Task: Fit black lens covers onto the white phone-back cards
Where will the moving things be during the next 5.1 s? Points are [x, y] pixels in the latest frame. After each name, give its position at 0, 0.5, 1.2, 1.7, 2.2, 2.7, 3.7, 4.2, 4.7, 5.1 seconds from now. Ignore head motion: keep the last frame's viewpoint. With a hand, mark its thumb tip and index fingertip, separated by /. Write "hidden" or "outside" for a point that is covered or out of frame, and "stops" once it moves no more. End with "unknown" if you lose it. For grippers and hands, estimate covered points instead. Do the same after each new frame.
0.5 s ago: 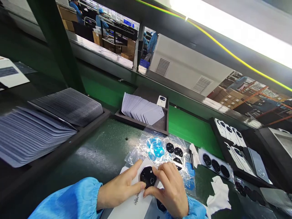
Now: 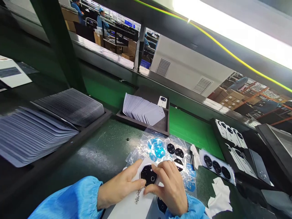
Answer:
white phone-back card with black lens cover: [138, 195] [138, 192] [137, 194] [138, 202] [144, 194] [144, 193] [157, 151] [159, 116] hidden hidden
left hand: [147, 180]/[152, 165] [150, 183]/[151, 167] [149, 185]/[150, 161] [154, 171]/[145, 173] [154, 173]/[151, 176] [155, 173]/[151, 175] [152, 159]/[160, 143] [160, 116]/[159, 111] [156, 122]/[156, 116] [124, 189]/[130, 173]
right hand: [143, 183]/[151, 168] [156, 173]/[153, 172] [154, 172]/[154, 178] [152, 169]/[155, 183] [160, 163]/[160, 174] [159, 162]/[159, 173] [179, 146]/[171, 148] [191, 159]/[188, 159] [193, 126]/[190, 126] [189, 128]/[187, 128]

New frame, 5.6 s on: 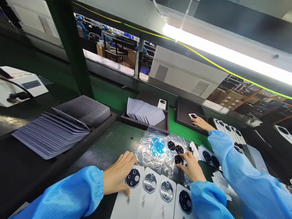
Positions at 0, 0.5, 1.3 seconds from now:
white phone-back card with octagonal camera module: [128, 193] [140, 195] [125, 186]
left hand: [127, 189]/[136, 169] [143, 191]/[150, 172] [121, 178]/[131, 175]
right hand: [179, 162]/[177, 155] [149, 188]/[143, 188] [154, 190]/[147, 182]

